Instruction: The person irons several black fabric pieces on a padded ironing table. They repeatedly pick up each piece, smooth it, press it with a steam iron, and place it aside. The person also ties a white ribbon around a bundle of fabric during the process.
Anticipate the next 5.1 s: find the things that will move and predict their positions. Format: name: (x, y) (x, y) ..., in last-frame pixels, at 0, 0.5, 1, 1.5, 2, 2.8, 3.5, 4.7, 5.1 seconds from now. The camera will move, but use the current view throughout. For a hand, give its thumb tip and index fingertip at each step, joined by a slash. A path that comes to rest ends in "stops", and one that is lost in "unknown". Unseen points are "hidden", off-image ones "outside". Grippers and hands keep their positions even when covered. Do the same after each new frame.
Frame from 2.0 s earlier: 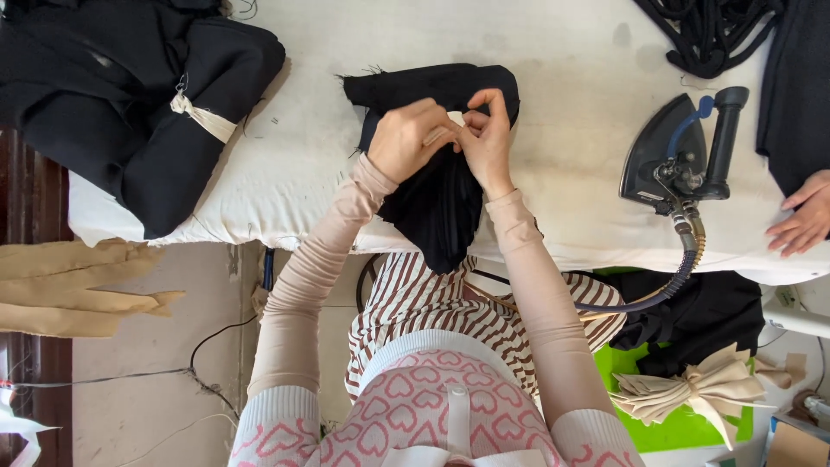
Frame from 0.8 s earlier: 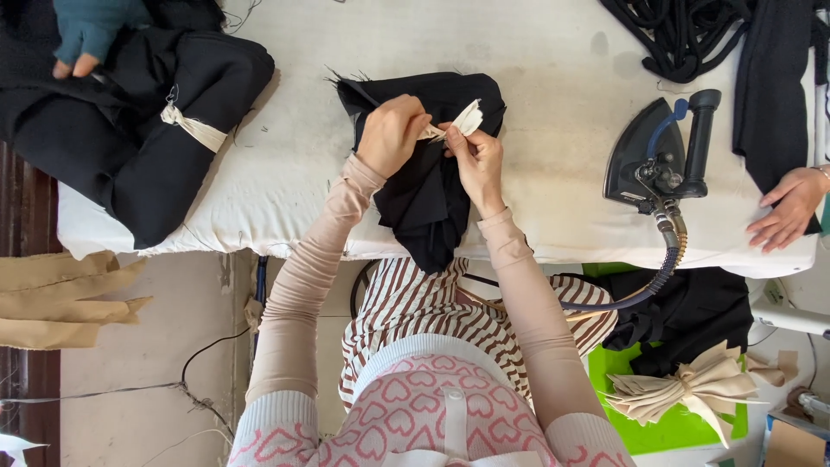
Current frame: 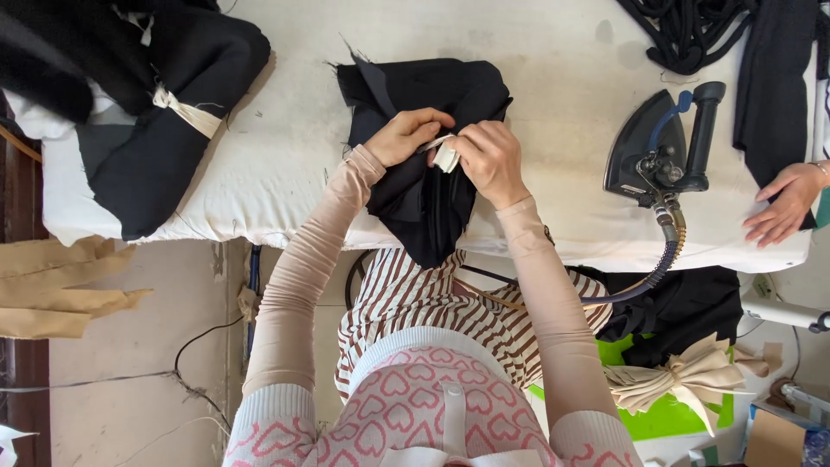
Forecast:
small black fabric bundle: (423, 156) (424, 154) (418, 153) (404, 166) (390, 155) (425, 157) (478, 157) (793, 362) (801, 459)
short white ribbon: (446, 153) (465, 139) (451, 155) (443, 150) (447, 159) (454, 174) (440, 156) (744, 401) (810, 462)
left hand: (440, 130)/(455, 125) (439, 124)/(427, 126) (413, 133)/(409, 149) (418, 144)/(422, 156) (468, 160)/(463, 147) (444, 164)/(440, 158) (411, 127)/(410, 129) (545, 241)/(557, 211) (494, 198)/(503, 189)
right hand: (455, 135)/(450, 146) (469, 136)/(473, 145) (482, 153)/(489, 169) (443, 137)/(454, 139) (441, 156)/(444, 165) (443, 157)/(448, 161) (466, 169)/(463, 175) (714, 391)/(750, 386) (789, 456)/outside

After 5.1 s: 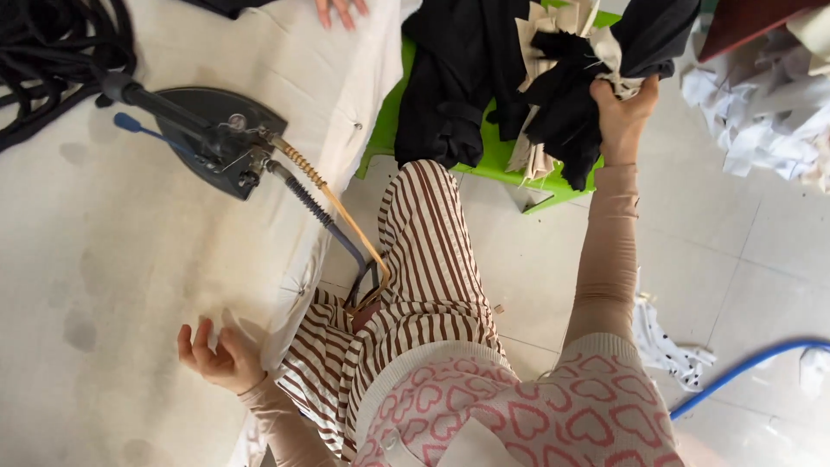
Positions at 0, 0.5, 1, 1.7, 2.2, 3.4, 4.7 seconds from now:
small black fabric bundle: (599, 80) (554, 115) (571, 102) hidden hidden (405, 282) (405, 282)
short white ribbon: (612, 62) (582, 104) (606, 110) hidden hidden hidden hidden
large stack of black fabric panels: outside outside outside outside outside (145, 402) (155, 395)
long cream ribbon marked M: outside outside outside outside outside (158, 387) (207, 365)
left hand: (220, 329)/(208, 324) (222, 327)/(211, 317) (228, 324)/(216, 318) (228, 380)/(219, 369) outside (199, 389)/(195, 387) (205, 382)/(160, 392)
right hand: (598, 84)/(622, 63) (553, 127)/(585, 112) (559, 128)/(605, 118) (245, 301)/(218, 288) (226, 322)/(207, 312) (149, 388)/(144, 382) (204, 398)/(209, 368)

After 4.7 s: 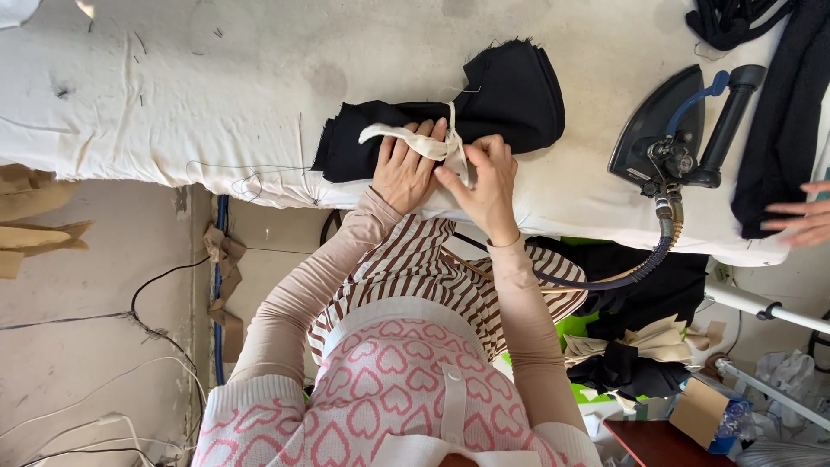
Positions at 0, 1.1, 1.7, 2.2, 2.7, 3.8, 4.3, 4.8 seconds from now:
large stack of black fabric panels: (447, 123) (438, 110) (147, 9) (140, 31) (195, 32) (203, 33) stops
long cream ribbon marked M: (438, 145) (490, 136) (284, 25) (213, 16) outside hidden outside hidden
left hand: (439, 158)/(445, 124) (451, 147)/(469, 88) outside outside (224, 52)/outside outside (214, 16)/outside outside
right hand: (439, 170)/(460, 164) (543, 203)/(512, 204) (599, 171)/(580, 155) (594, 169)/(579, 154) stops

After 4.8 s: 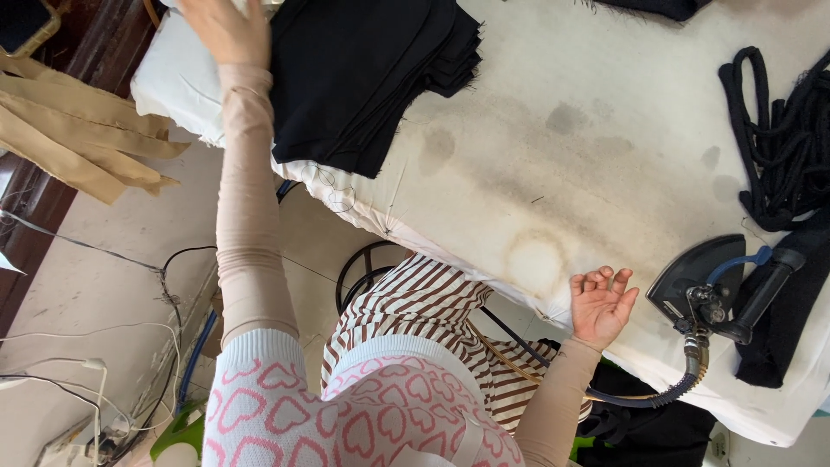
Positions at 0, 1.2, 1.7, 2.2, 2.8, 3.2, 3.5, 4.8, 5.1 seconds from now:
large stack of black fabric panels: (363, 78) (355, 78) (355, 75) (354, 72) (354, 69) (356, 59) (395, 40) stops
left hand: outside (392, 108)/(373, 77) (352, 50)/(346, 56) unknown
right hand: (635, 290)/(627, 273) (634, 291)/(626, 275) (634, 291)/(626, 275) (634, 289)/(626, 272) (633, 288)/(625, 272) (633, 289)/(626, 272) (636, 289)/(627, 273) (624, 282)/(622, 262) (603, 273)/(625, 240)

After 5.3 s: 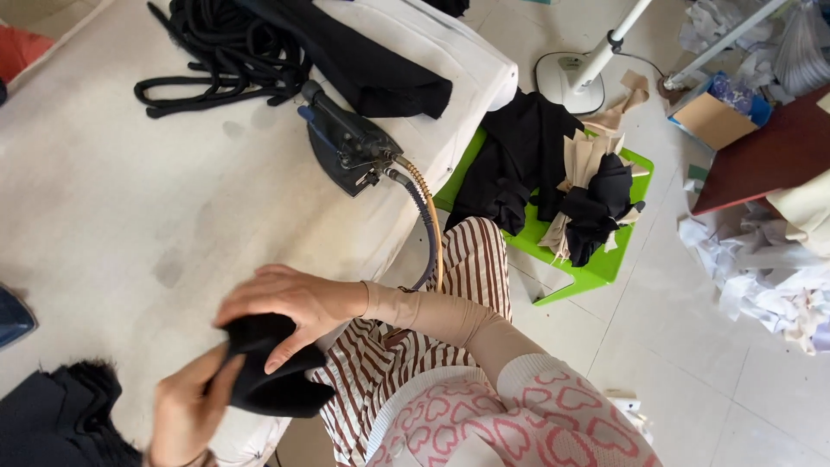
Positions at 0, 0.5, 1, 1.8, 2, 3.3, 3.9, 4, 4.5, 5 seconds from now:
thin stack of black pocket-shaped pieces: (270, 367) (306, 338) (278, 326) (264, 279) (260, 282) (256, 312) (258, 302) (265, 300) (243, 280) (235, 284)
left hand: (236, 364)/(237, 351) (292, 351)/(272, 330) (210, 394)/(207, 391) (200, 323)/(185, 325) (197, 319)/(189, 315) (207, 383)/(201, 374) (194, 346)/(167, 356) (213, 340)/(179, 347) (185, 326)/(168, 332) (198, 343)/(149, 340)
right hand: (268, 375)/(217, 324) (286, 328)/(284, 324) (257, 268)/(257, 250) (266, 214)/(267, 198) (257, 214)/(252, 201) (244, 250)/(240, 241) (244, 234)/(245, 213) (255, 238)/(262, 221) (234, 217)/(226, 192) (283, 198)/(267, 178)

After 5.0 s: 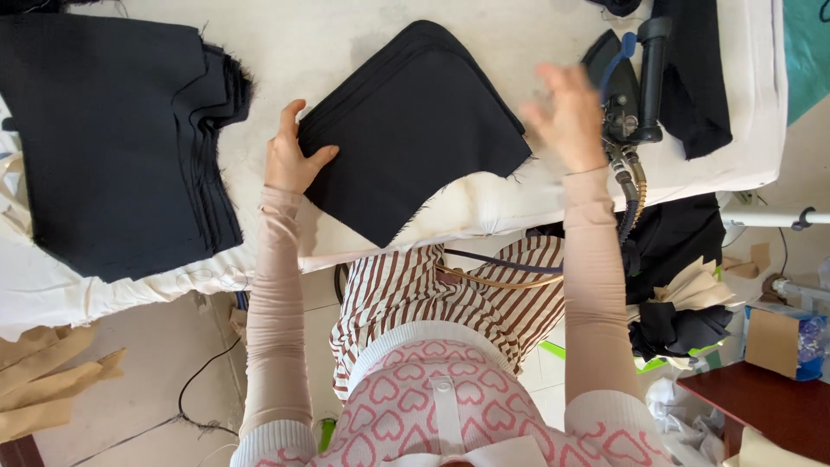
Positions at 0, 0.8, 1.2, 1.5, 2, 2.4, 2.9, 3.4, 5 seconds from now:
black steam iron: (625, 93) (578, 123) (453, 103) (419, 63) (337, 131) (463, 84) (565, 136) (595, 84) (608, 84)
left hand: (335, 146)/(305, 104) (318, 166)/(289, 128) (200, 166)/(194, 154) (135, 182)/(159, 189) (139, 181)/(168, 188) (143, 180)/(168, 189) (143, 182)/(168, 190) (159, 180)/(174, 181) unknown
right hand: (528, 104)/(537, 72) (592, 95)/(606, 110) (435, 67)/(468, 80) (396, 23)/(433, 34) (285, 133)/(326, 117) (456, 30)/(483, 62) (583, 85)/(591, 118) (621, 20)/(625, 61) (632, 13)/(641, 58)

